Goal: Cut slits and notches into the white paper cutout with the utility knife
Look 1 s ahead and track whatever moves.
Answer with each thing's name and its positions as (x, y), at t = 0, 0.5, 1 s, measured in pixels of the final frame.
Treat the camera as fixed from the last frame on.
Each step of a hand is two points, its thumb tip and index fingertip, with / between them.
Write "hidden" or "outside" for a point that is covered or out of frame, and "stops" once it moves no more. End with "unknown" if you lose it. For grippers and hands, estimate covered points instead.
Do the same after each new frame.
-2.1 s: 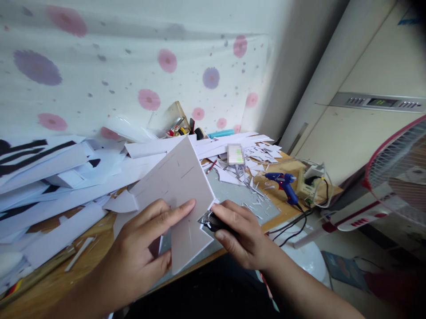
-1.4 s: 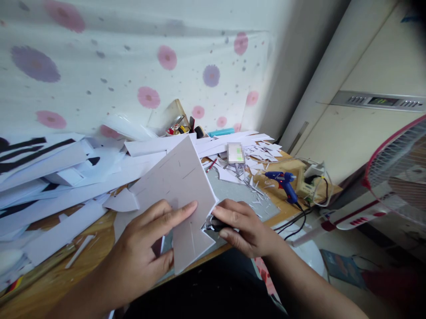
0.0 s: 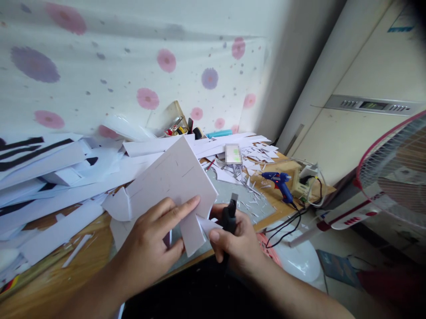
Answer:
black utility knife: (229, 225) (228, 221) (236, 216)
right hand: (207, 235)/(205, 219) (209, 222)/(214, 216) (230, 192)/(222, 189)

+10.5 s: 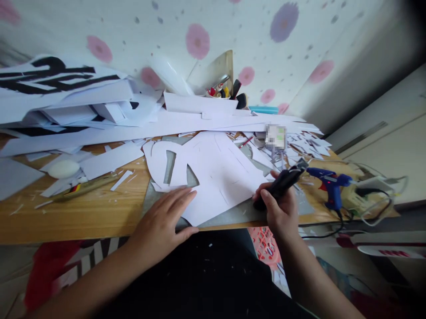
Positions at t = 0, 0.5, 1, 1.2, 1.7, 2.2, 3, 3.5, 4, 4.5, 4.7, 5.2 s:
black utility knife: (280, 186) (308, 174) (250, 194) (238, 198) (240, 200) (240, 203) (244, 205) (249, 208) (255, 215) (266, 220) (271, 212) (239, 204)
left hand: (196, 225)/(197, 193) (189, 229)/(196, 201) (185, 224)/(203, 213) (184, 225)/(201, 213) (182, 221)/(197, 212) (183, 225)/(196, 214) (183, 224)/(194, 214) (183, 224)/(195, 213) (185, 222)/(194, 210) (185, 222)/(194, 211) (184, 222)/(195, 213) (184, 224)/(195, 216)
right hand: (264, 189)/(277, 170) (300, 200)/(266, 168) (216, 194)/(216, 189) (213, 200)/(214, 183) (215, 202)/(207, 191) (215, 203)/(208, 191) (220, 207)/(211, 196) (225, 209)/(215, 199) (231, 215)/(219, 204) (239, 222)/(227, 208) (243, 218)/(237, 204) (212, 203)/(207, 194)

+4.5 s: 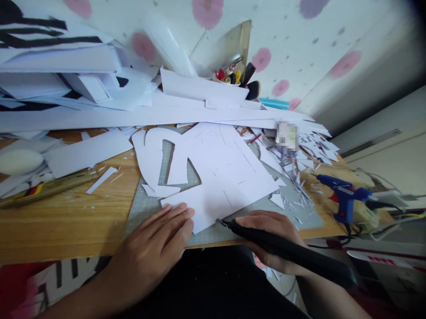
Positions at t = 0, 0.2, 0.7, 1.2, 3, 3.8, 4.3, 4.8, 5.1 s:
black utility knife: (286, 248) (294, 240) (254, 226) (253, 232) (280, 208) (234, 174) (234, 174) (236, 177) (239, 175)
right hand: (248, 242)/(237, 227) (256, 239)/(249, 222) (218, 220)/(213, 207) (220, 222)/(213, 208) (257, 216)/(247, 186) (207, 179)/(213, 184) (206, 181)/(212, 185) (207, 183)/(216, 187) (212, 180)/(219, 185)

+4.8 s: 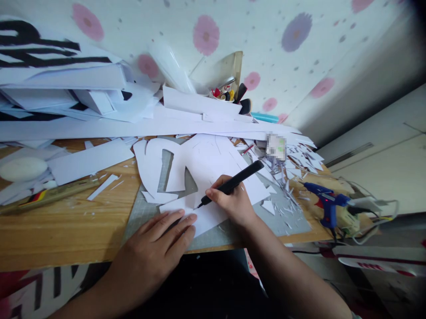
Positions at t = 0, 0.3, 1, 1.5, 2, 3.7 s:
black utility knife: (230, 184) (233, 183) (239, 183) (242, 182) hidden (248, 238)
right hand: (204, 190)/(212, 194) (208, 187)/(215, 192) (215, 186)/(222, 192) (218, 184)/(224, 191) unknown

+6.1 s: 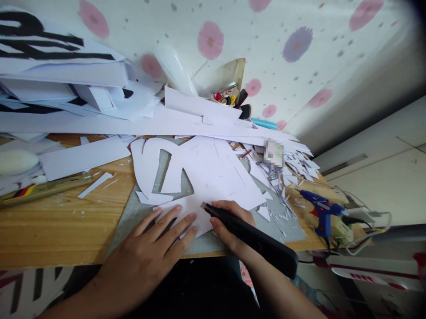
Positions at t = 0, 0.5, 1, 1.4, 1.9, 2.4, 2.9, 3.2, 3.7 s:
black utility knife: (250, 236) (247, 243) (249, 250) (252, 263) (252, 284) (255, 300) (273, 272) (252, 236) (252, 235)
right hand: (212, 220)/(212, 207) (211, 223)/(209, 211) (211, 228)/(211, 215) (214, 235)/(213, 222) (213, 245)/(215, 232) (214, 255)/(216, 243) (225, 240)/(228, 227) (215, 221)/(213, 208) (214, 220)/(210, 209)

